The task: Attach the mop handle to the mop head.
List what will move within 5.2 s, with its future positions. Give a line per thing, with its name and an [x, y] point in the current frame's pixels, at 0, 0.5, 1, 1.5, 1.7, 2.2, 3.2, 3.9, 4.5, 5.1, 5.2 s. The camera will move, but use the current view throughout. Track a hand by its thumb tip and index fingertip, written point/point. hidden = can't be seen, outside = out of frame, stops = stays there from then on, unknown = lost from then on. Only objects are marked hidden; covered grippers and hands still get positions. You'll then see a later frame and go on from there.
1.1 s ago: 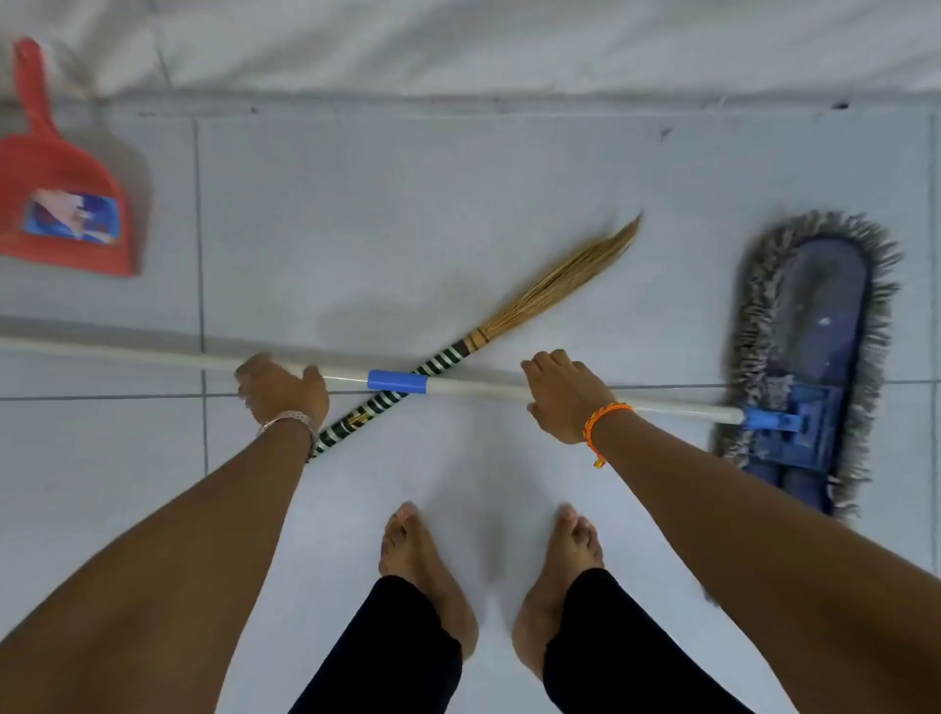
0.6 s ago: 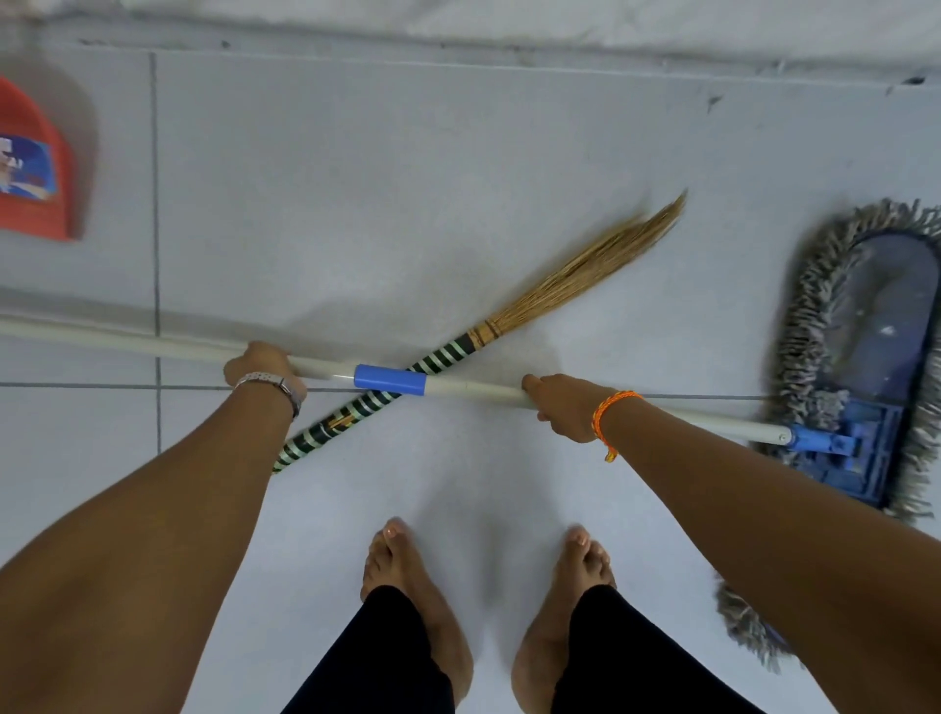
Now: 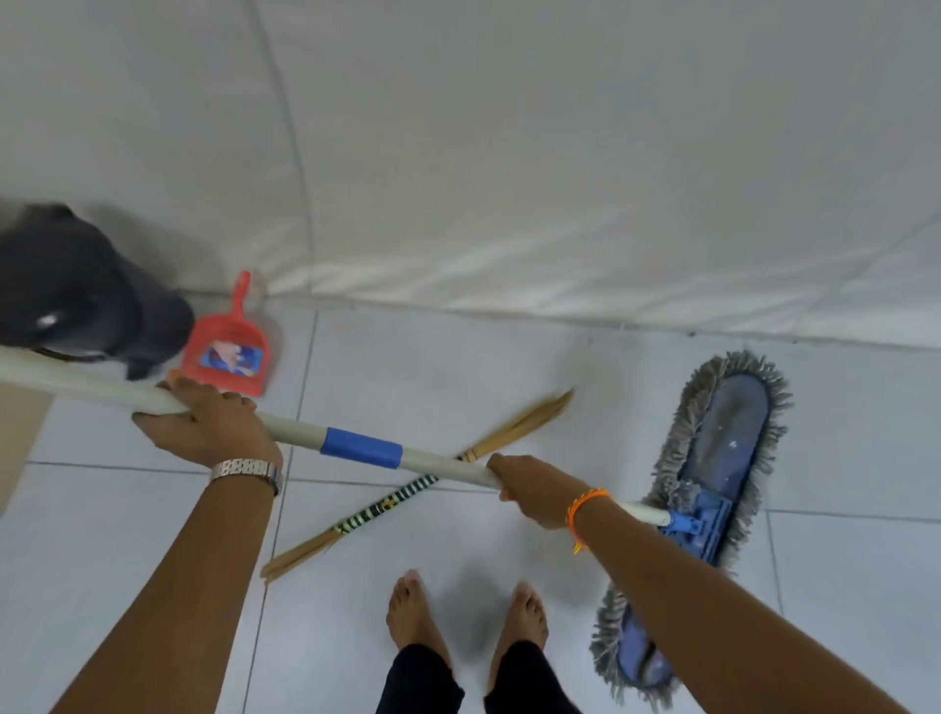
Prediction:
blue flat mop with white handle: [412, 459] outside hidden hidden hidden outside outside outside outside outside outside
right hand: [517, 488]/[500, 479] [240, 498]/[226, 490] outside outside outside outside outside outside outside outside outside

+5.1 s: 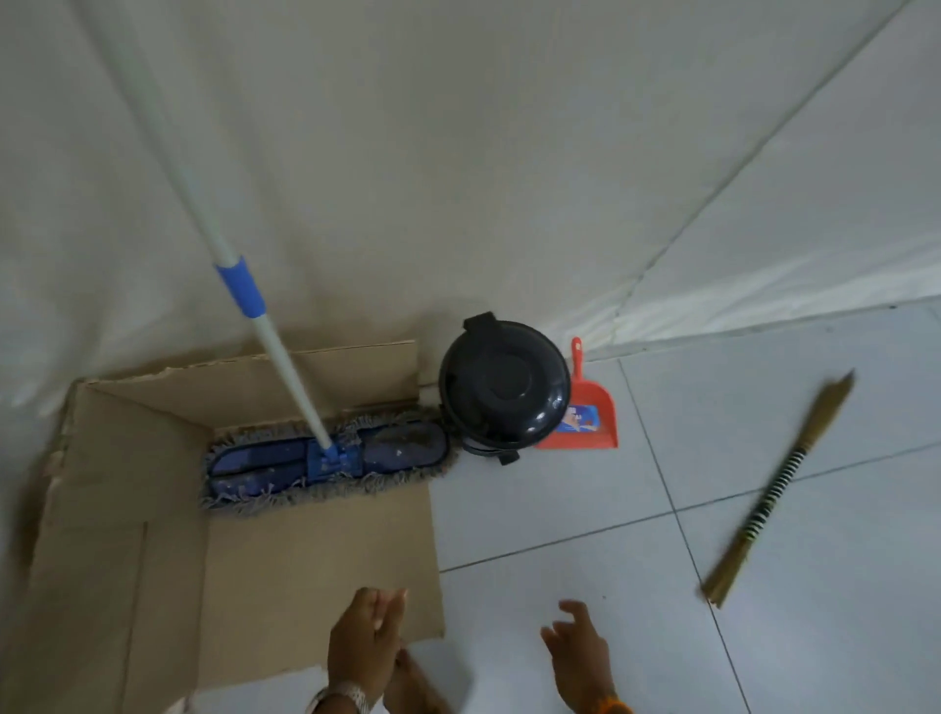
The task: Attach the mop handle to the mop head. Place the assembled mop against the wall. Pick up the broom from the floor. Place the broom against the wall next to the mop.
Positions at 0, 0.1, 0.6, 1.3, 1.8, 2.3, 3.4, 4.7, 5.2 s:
straw broom with striped handle: [779, 486] [779, 486] [779, 486] [779, 486] [779, 486] [775, 490] outside hidden hidden
left hand: [401, 594]/[385, 627] [457, 613]/[442, 642] [841, 675]/[826, 695] [899, 539]/[892, 561] [812, 519]/[805, 536] [748, 529]/[742, 543] outside unknown
right hand: [543, 637]/[555, 615] [607, 677]/[620, 656] outside outside [910, 477]/[892, 467] [816, 464]/[801, 461] outside unknown

